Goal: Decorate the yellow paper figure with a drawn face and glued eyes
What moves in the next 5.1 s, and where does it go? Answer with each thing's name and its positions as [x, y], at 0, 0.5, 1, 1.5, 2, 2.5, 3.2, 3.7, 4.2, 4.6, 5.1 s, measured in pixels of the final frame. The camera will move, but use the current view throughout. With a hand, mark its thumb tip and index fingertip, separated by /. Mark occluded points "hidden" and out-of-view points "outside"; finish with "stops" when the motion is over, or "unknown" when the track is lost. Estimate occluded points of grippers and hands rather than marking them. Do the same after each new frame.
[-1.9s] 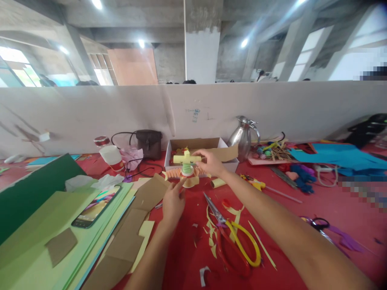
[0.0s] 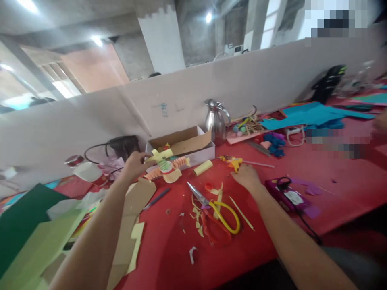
yellow hot glue gun: [235, 164] [232, 151] [199, 159] [190, 160] [185, 163] stops
right hand: [232, 172]/[235, 168] [221, 165]/[222, 160] [192, 165]/[194, 167] [183, 169]/[184, 169] [180, 170]/[182, 172] [181, 169]/[182, 171] [177, 170]/[179, 170] [179, 170]/[182, 171] [178, 169]/[182, 170] [178, 171]/[180, 171] [178, 170]/[180, 168]

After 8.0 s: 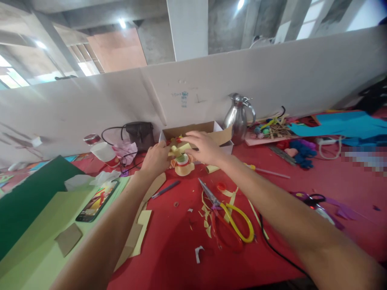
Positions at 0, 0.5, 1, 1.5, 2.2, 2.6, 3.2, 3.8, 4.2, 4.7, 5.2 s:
yellow hot glue gun: [250, 168] [250, 168] [250, 168] [250, 168] [250, 168] [250, 168] [250, 168] [250, 168] [250, 168] [248, 170] [240, 156]
left hand: [174, 155]/[170, 154] [176, 161]/[170, 158] [183, 169]/[175, 171] [184, 169]/[176, 171] [184, 169]/[176, 172] [167, 161]/[165, 155] [175, 156]/[176, 155] [178, 155]/[176, 159] stops
right hand: [187, 151]/[182, 142] [182, 154]/[180, 152] [183, 156]/[185, 157] [182, 157]/[185, 158] [184, 157]/[187, 157] [184, 157]/[187, 156] [184, 156]/[187, 155] [183, 155]/[183, 155] [254, 179]/[248, 178] [245, 176]/[249, 172] [231, 164]/[232, 163]

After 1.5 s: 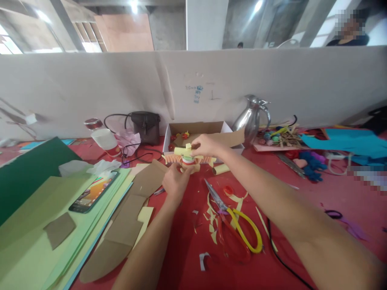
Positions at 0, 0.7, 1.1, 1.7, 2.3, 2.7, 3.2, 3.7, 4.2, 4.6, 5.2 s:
yellow hot glue gun: [272, 175] [272, 175] [272, 175] [272, 175] [272, 175] [272, 175] [258, 176] [262, 161] [227, 167] [218, 166] [216, 165]
left hand: [191, 167]/[182, 168] [191, 167]/[182, 169] [176, 157]/[173, 150] [184, 152]/[184, 152] [187, 151]/[184, 155] [188, 152]/[185, 152] [188, 150]/[185, 151] [189, 151]/[185, 153] [188, 152]/[182, 158] [187, 152]/[185, 155] [187, 153]/[182, 158]
right hand: [192, 155]/[195, 155] [194, 154]/[197, 155] [194, 154]/[198, 154] [195, 154]/[198, 153] [194, 153]/[193, 152] [271, 187]/[264, 186] [253, 182]/[257, 178] [248, 168]/[247, 167] [216, 170]/[213, 173] [210, 170]/[208, 173] [208, 170]/[206, 172]

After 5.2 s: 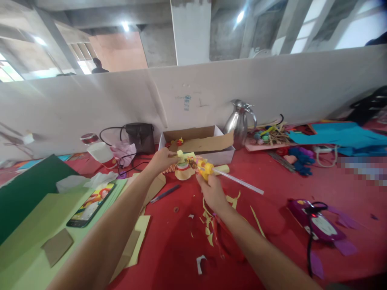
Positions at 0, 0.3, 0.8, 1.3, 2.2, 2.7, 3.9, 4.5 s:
yellow hot glue gun: [205, 169] [207, 169] [206, 170] [207, 169] [252, 183] stops
right hand: [199, 174]/[199, 176] [200, 174]/[200, 177] [199, 174]/[199, 176] [200, 174]/[199, 173] [180, 209]/[181, 209] [192, 166]/[191, 168] [189, 158]/[191, 157] [190, 158]/[192, 153]

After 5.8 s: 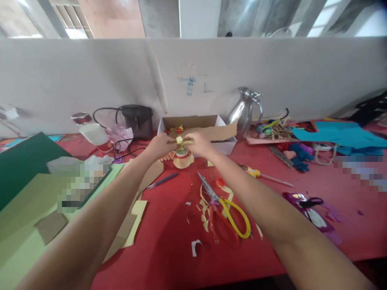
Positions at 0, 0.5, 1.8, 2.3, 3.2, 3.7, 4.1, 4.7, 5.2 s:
left hand: [178, 146]/[173, 152] [178, 153]/[178, 145] [173, 152]/[173, 137] [173, 144]/[172, 136] [170, 148]/[171, 147] [167, 144]/[167, 137] [169, 145]/[167, 132] [166, 145]/[167, 140] [169, 147]/[169, 145]
right hand: [185, 146]/[181, 142] [185, 146]/[182, 142] [186, 143]/[183, 139] [186, 143]/[184, 140] [184, 147]/[182, 143] [188, 143]/[183, 136] [190, 149]/[185, 138] [182, 146]/[178, 136] [179, 142]/[175, 136]

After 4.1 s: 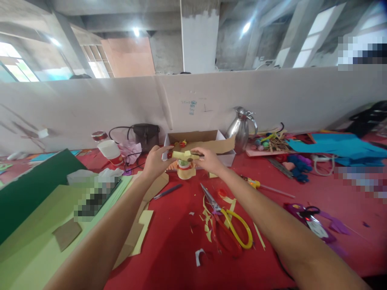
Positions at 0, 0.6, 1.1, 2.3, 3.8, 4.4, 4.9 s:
yellow hot glue gun: [254, 184] [254, 184] [254, 184] [254, 184] [254, 189] [265, 176] [239, 184]
left hand: [175, 158]/[173, 147] [173, 158]/[173, 154] [175, 160]/[175, 158] [174, 159]/[173, 156] [177, 153]/[176, 140] [165, 173]/[168, 169] [158, 158]/[162, 149]
right hand: [193, 162]/[189, 152] [187, 159]/[183, 150] [183, 156]/[180, 150] [187, 169]/[192, 160] [252, 194]/[253, 188] [256, 186]/[259, 187] [228, 194]/[233, 190]

